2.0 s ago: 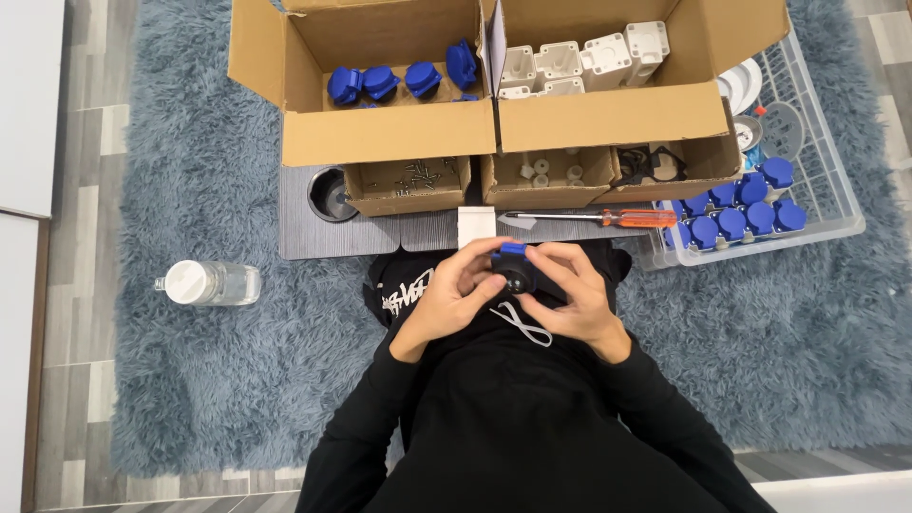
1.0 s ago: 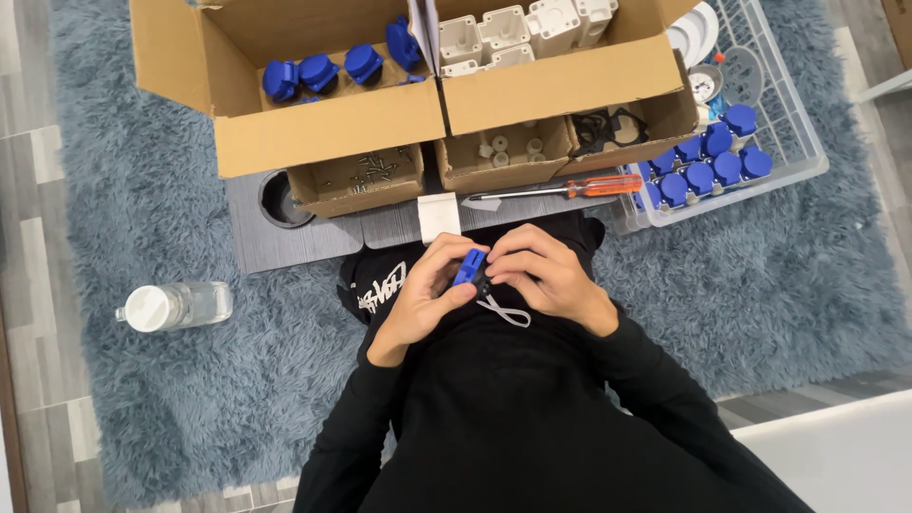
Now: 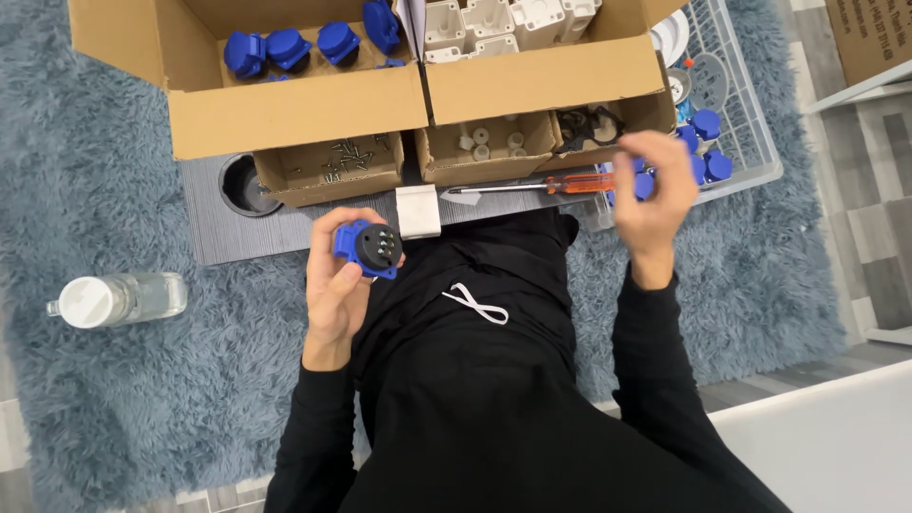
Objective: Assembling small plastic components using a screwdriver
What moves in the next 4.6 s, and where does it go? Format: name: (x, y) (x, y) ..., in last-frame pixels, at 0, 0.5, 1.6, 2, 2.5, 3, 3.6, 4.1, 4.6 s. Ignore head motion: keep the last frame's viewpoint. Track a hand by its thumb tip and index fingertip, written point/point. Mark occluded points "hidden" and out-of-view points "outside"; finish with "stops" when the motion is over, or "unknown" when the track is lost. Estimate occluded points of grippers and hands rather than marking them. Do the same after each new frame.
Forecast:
blue and black socket with flip lid: (370, 248) (386, 249) (377, 241) (392, 243) (397, 249) (385, 249) (399, 260) (395, 244) (395, 244)
orange-handled screwdriver: (544, 185) (536, 186) (482, 241) (497, 237) (493, 251) (490, 246) (494, 271) (495, 247) (503, 246)
left hand: (355, 265)/(356, 214) (411, 288)/(366, 233) (411, 243)/(371, 217) (418, 242)/(396, 209) (422, 244)/(408, 225) (412, 237)/(391, 218) (424, 249)/(416, 236) (415, 240)/(407, 217) (416, 246)/(408, 219)
right hand: (620, 147)/(620, 138) (522, 196)/(514, 187) (494, 241)/(475, 242) (506, 231)/(478, 237) (478, 252)/(464, 252) (486, 246)/(469, 247) (473, 269)/(455, 268) (478, 244)/(462, 248) (500, 231)/(462, 239)

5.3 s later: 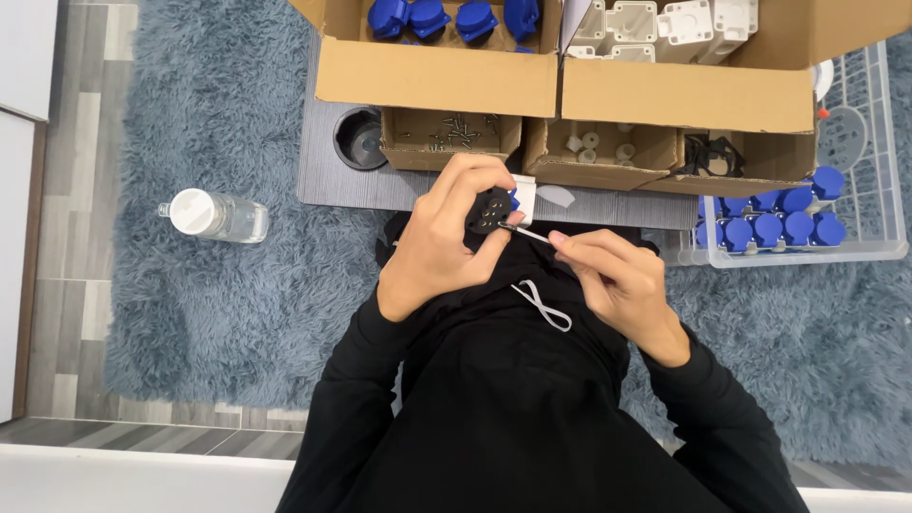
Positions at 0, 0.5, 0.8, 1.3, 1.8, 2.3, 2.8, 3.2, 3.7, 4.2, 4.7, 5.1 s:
orange-handled screwdriver: (581, 251) (582, 248) (584, 259) (589, 239) (587, 261) (603, 240) (586, 247) (593, 249) (598, 237) stops
left hand: (512, 211)/(515, 183) (517, 212)/(521, 182) (512, 217)/(518, 190) (518, 209)/(518, 179) (522, 221)/(529, 197) (516, 220)/(521, 189) (513, 210)/(519, 189) (521, 210)/(525, 188) (525, 211)/(524, 182) (529, 211)/(528, 183) (528, 210)/(529, 184) (519, 208)/(523, 179)
right hand: (562, 244)/(551, 240) (569, 241)/(550, 241) (555, 249)/(537, 241) (572, 233)/(559, 228) (563, 249)/(543, 238) (592, 224)/(558, 221) (566, 238)/(551, 225) (569, 237)/(559, 223) (582, 224)/(565, 218) (596, 223)/(570, 220) (576, 228)/(566, 226) (579, 221)/(562, 222)

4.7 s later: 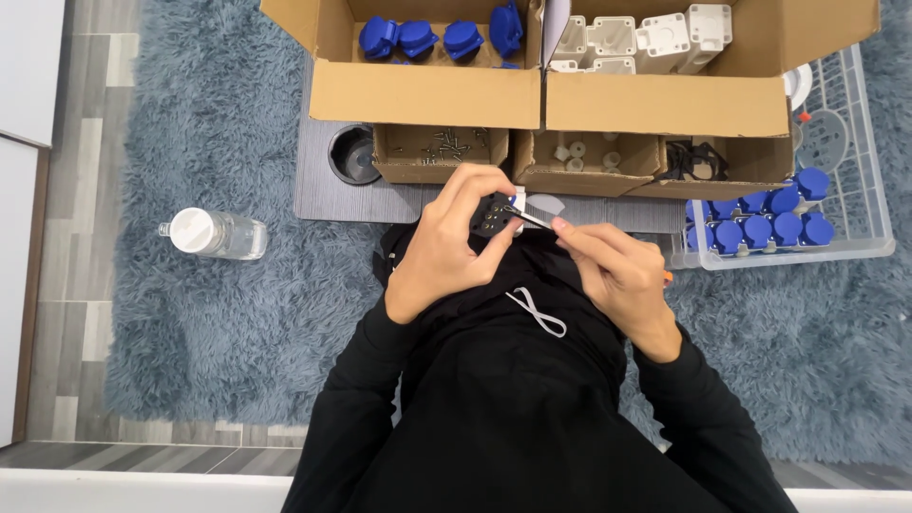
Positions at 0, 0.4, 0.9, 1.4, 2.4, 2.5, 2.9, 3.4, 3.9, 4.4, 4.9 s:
blue and black socket with flip lid: (493, 214) (488, 210) (472, 201) (518, 232) (531, 245) (525, 241) (528, 247) (525, 228) (530, 231) stops
orange-handled screwdriver: (584, 241) (589, 240) (579, 239) (559, 288) (613, 244) (615, 252) (581, 279) (581, 274) (609, 271) (612, 260) (605, 254)
left hand: (516, 217)/(515, 192) (507, 216)/(509, 187) (499, 213)/(488, 175) (513, 221)/(532, 208) (523, 222)/(551, 238) (517, 214)/(549, 227) (510, 217)/(541, 202) (540, 261)/(539, 197) (540, 279)/(530, 189) (542, 265)/(544, 215) (543, 259)/(543, 200)
right hand: (564, 233)/(554, 231) (567, 227)/(550, 228) (562, 232)/(552, 223) (507, 250)/(534, 202) (598, 221)/(558, 230) (558, 243)/(548, 219) (518, 274)/(546, 215) (529, 270)/(555, 202) (562, 236)/(561, 209) (570, 229)/(563, 200) (559, 229)/(561, 194)

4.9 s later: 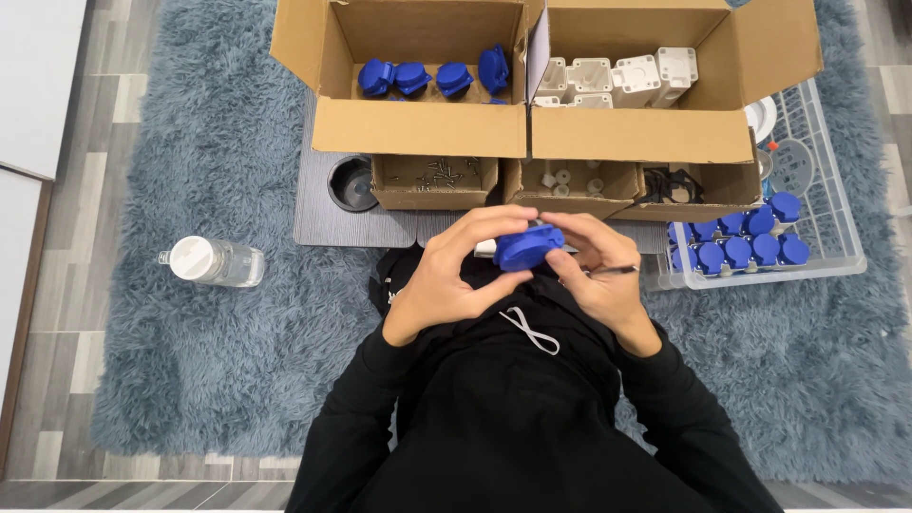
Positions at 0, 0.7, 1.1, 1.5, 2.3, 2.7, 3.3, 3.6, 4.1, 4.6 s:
blue and black socket with flip lid: (527, 248) (520, 240) (522, 238) (528, 237) (524, 244) (534, 258) (530, 252) (527, 247) (528, 247) (495, 228)
orange-handled screwdriver: (593, 271) (595, 270) (600, 271) (604, 269) (602, 280) (605, 283) (609, 280) (612, 281) (612, 277) (585, 286)
left hand: (534, 275)/(531, 219) (531, 266)/(522, 216) (527, 266)/(513, 208) (529, 264)/(522, 218) (528, 272)/(519, 208) (531, 281)/(537, 246) (535, 285)/(528, 234) (531, 281)/(518, 208) (524, 272)/(528, 227) (507, 254)/(493, 218)
right hand: (548, 249)/(549, 216) (552, 246)/(549, 211) (546, 247)/(549, 226) (555, 242)/(555, 215) (546, 257)/(556, 229) (570, 254)/(559, 230) (565, 251)/(555, 219) (559, 254)/(558, 226) (563, 257)/(558, 231) (531, 281)/(532, 230)

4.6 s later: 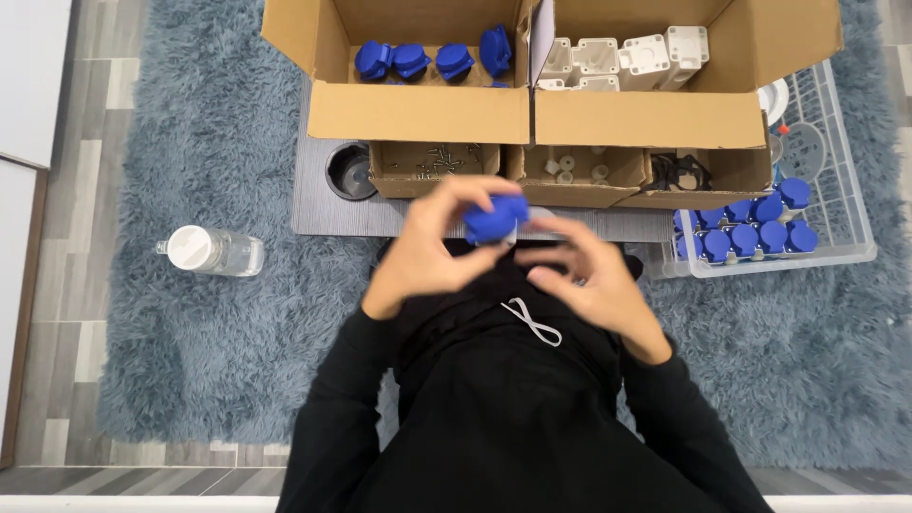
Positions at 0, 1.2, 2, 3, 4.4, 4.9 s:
blue and black socket with flip lid: (494, 219) (458, 80) stops
orange-handled screwdriver: (587, 279) (489, 312) (548, 287) stops
white plastic housing: (499, 239) (505, 214) (539, 246) (552, 237) (514, 212) (511, 212)
small translucent plastic film piece: hidden (539, 212) (539, 212) (539, 212) (551, 236) (610, 218)
left hand: (508, 246)/(492, 209) (497, 247)/(524, 214) (547, 294)/(512, 233) (494, 255)/(526, 215) (521, 266)/(472, 198) (522, 264)/(483, 203)
right hand: (532, 272)/(533, 220) (470, 326)/(470, 312) (565, 264)/(539, 219) (518, 271)/(563, 219) (560, 241)/(557, 236) (602, 219)/(627, 194)

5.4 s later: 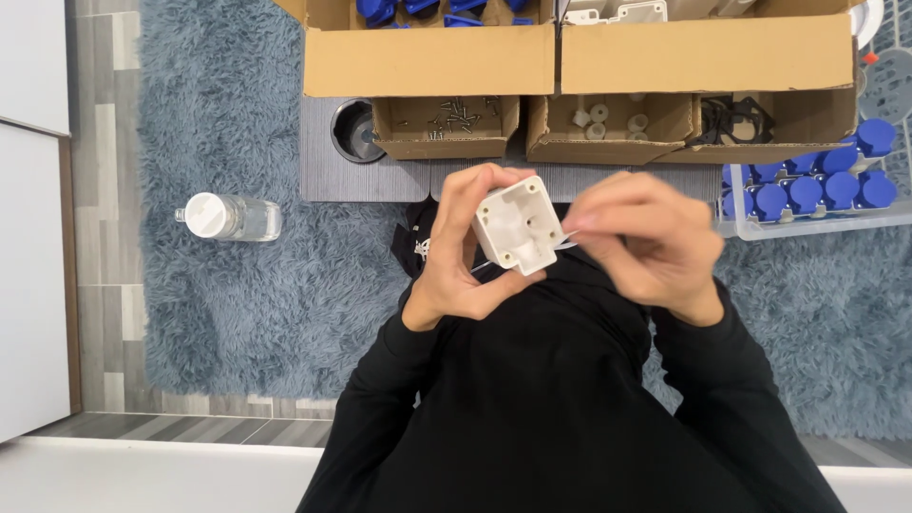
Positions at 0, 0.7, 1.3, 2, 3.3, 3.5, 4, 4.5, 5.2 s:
white plastic housing: (519, 224) (513, 251) (514, 252) (514, 253) (511, 249) (509, 249) (511, 250) (519, 255) (524, 252)
left hand: (546, 272)/(486, 166) (562, 312)/(523, 188) (562, 300)/(525, 191) (558, 302)/(528, 193) (560, 303)/(528, 193) (557, 302)/(528, 193) (559, 299)/(528, 193) (569, 287)/(532, 210) (566, 278)/(530, 207)
right hand: (566, 229)/(574, 227) (528, 252)/(515, 257) (531, 252)/(517, 263) (529, 245)/(516, 253) (533, 258)/(518, 263) (532, 253)/(516, 261) (529, 260)/(518, 271) (538, 225)/(545, 211) (543, 215)/(535, 228)

